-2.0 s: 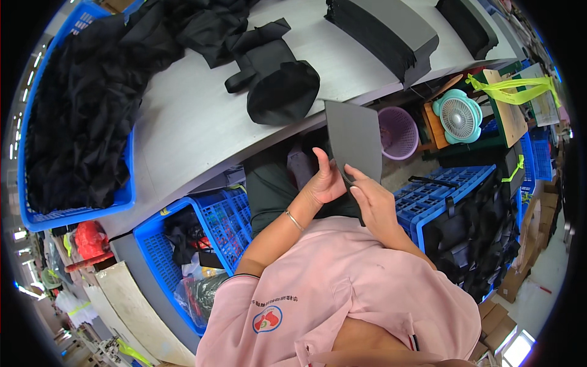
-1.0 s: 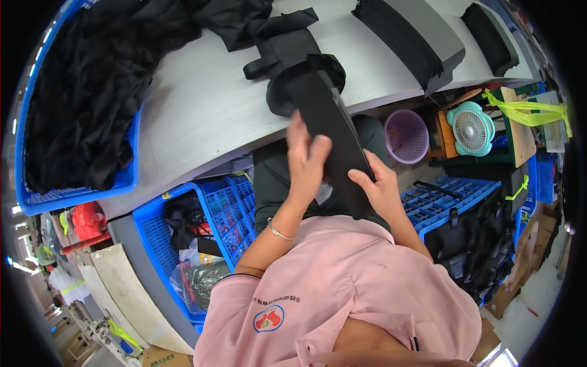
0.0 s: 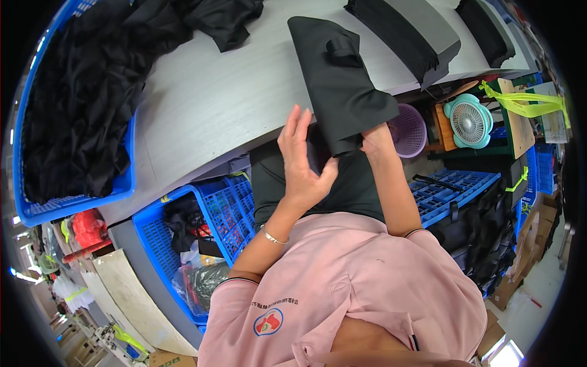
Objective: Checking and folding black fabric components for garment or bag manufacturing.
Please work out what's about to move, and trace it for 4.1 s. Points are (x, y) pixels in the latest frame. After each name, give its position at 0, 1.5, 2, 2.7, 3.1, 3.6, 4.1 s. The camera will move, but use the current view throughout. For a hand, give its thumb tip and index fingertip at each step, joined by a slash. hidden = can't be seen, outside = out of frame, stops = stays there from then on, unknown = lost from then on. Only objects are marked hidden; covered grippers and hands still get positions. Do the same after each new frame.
black fabric sleeve with strap loop: (338, 84) (319, 78) (321, 63) (315, 75) (310, 63) (309, 61) (317, 103)
left hand: (329, 156)/(309, 112) (283, 137)/(281, 121) (316, 129)/(322, 139) (295, 137)/(290, 133) (345, 111)/(351, 98) (330, 92)/(338, 85) (288, 108)/(253, 91)
right hand: (356, 96)/(346, 89) (318, 121)/(314, 109) (307, 125)/(300, 108) (301, 128)/(302, 115) (298, 122)/(297, 102) (299, 140)/(297, 129) (313, 165)/(313, 154)

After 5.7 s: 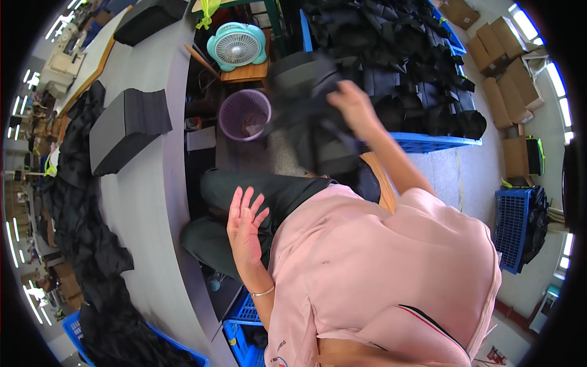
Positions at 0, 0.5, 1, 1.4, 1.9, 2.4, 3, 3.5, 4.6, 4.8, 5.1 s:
black fabric sleeve with strap loop: (108, 255) (108, 255) (108, 255) (111, 258) (148, 268) (147, 253) (192, 222) (191, 226) (217, 270) (227, 259) (239, 252)
left hand: (247, 208)/(239, 190) (246, 224)/(247, 215) (151, 258)/(143, 257) (137, 259)/(131, 263) (189, 278)/(179, 277) (164, 267)/(161, 268) (247, 241)/(247, 241) (160, 245)/(163, 244) (178, 279)/(183, 273) (209, 265)/(207, 253) (197, 254)/(197, 238)
right hand: (332, 98)/(336, 95) (407, 88)/(413, 86) (378, 72)/(382, 72) (234, 144)/(222, 138) (181, 247)/(164, 250) (190, 264)/(185, 264) (166, 227)/(161, 226) (184, 243)/(180, 246) (188, 256)/(194, 260) (186, 258)/(193, 260) (222, 273)/(227, 275)

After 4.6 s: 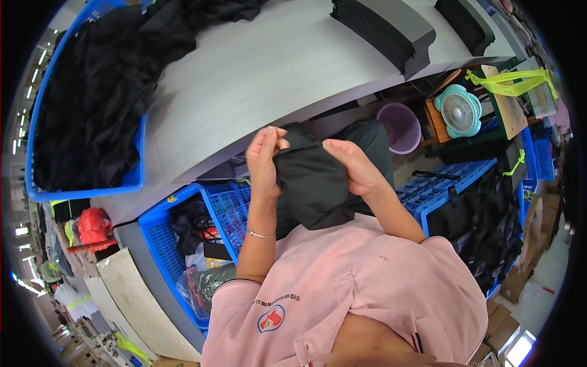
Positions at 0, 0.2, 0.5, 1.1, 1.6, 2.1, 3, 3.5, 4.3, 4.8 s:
black fabric sleeve with strap loop: (312, 179) (331, 187) (335, 193) (280, 181) (300, 154) (286, 158) (269, 68) (282, 65) (270, 79) (259, 71)
left hand: (275, 132)/(284, 136) (313, 167)/(326, 160) (317, 148)/(332, 142) (256, 124)/(257, 111) (268, 127)/(272, 115) (286, 147)/(290, 129) (224, 93)/(228, 87) (279, 95)/(283, 85) (257, 99)/(251, 99) (257, 99)/(248, 93)
right hand: (325, 144)/(318, 150) (310, 137)/(307, 145) (288, 177)/(286, 181) (314, 149)/(316, 144) (331, 98)/(318, 103) (321, 130)/(318, 110) (300, 90)/(295, 89) (300, 91)/(294, 88) (306, 90)/(311, 85) (303, 87)/(309, 83)

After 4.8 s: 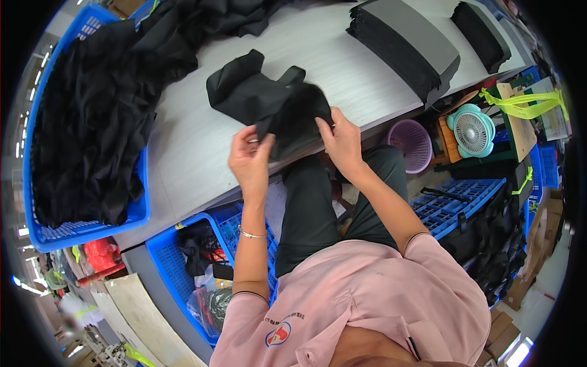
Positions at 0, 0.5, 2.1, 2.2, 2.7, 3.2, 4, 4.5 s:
black fabric sleeve with strap loop: (271, 103) (276, 93) (276, 93) (272, 92) (276, 108) (315, 126) (352, 148) (352, 151)
gray stiff insert panel: hidden (414, 29) (355, 170) (337, 157) (311, 149) hidden hidden hidden
left hand: (270, 136)/(258, 128) (268, 138)/(246, 130) (319, 159)/(311, 141) (292, 137)/(281, 123) (296, 159)/(293, 139) (328, 204)/(340, 188) (342, 191)/(325, 164) (336, 203)/(335, 174)
right hand: (319, 120)/(326, 115) (417, 57)/(428, 44) (375, 202)/(374, 182) (363, 189)/(360, 169) (340, 176)/(324, 155) (331, 169)/(328, 156) (365, 159)/(352, 146) (366, 161)/(348, 153)

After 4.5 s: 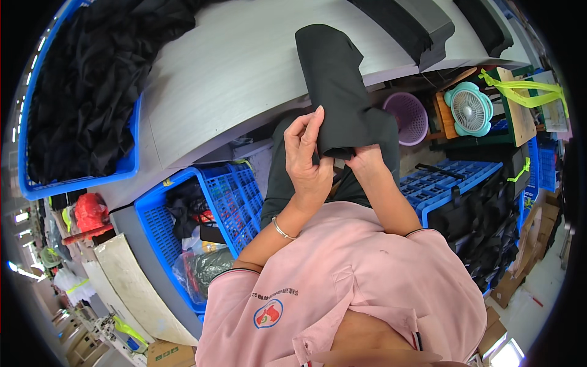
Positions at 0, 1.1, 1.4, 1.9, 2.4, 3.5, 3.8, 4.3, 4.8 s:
black fabric sleeve with strap loop: (339, 94) (313, 73) (314, 61) (295, 64) (303, 79) (332, 159) (329, 152) (342, 156) (336, 144)
gray stiff insert panel: hidden hidden hidden hidden hidden (318, 110) (329, 107) (341, 118) (335, 104)
left hand: (322, 146)/(320, 110) (286, 134)/(285, 118) (302, 134)/(304, 125) (309, 133)/(314, 129) (291, 150)/(286, 144) (310, 150)/(311, 136) (310, 143)/(310, 137) (313, 152)/(314, 145) (312, 147)/(313, 137)
right hand: (355, 108)/(337, 101) (310, 122)/(306, 110) (302, 123)/(298, 107) (284, 124)/(283, 112) (293, 129)/(298, 120) (353, 139)/(349, 130) (387, 116)/(392, 101) (375, 103)/(383, 105) (412, 135)/(409, 113)

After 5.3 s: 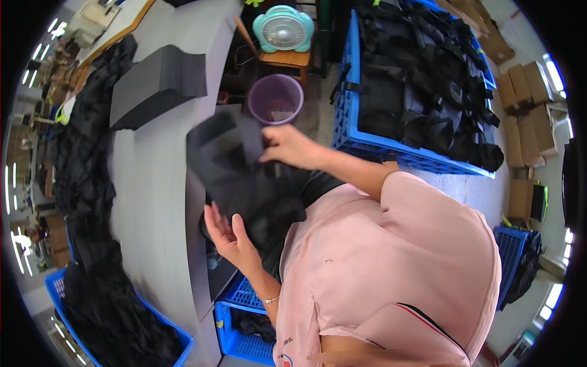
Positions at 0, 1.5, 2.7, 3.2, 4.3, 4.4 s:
black fabric sleeve: hidden hidden (104, 261) (154, 244) (204, 216) (202, 212)
left hand: (234, 217)/(213, 207) (351, 171)/(347, 152) (115, 273)/(111, 270) (167, 248)/(155, 245) (261, 222)/(259, 218) (260, 225)/(255, 218)
right hand: (263, 157)/(258, 149) (290, 31)/(298, 12) (156, 163)/(153, 164) (179, 230)/(170, 234) (200, 233)/(194, 227) (192, 225)/(188, 221)

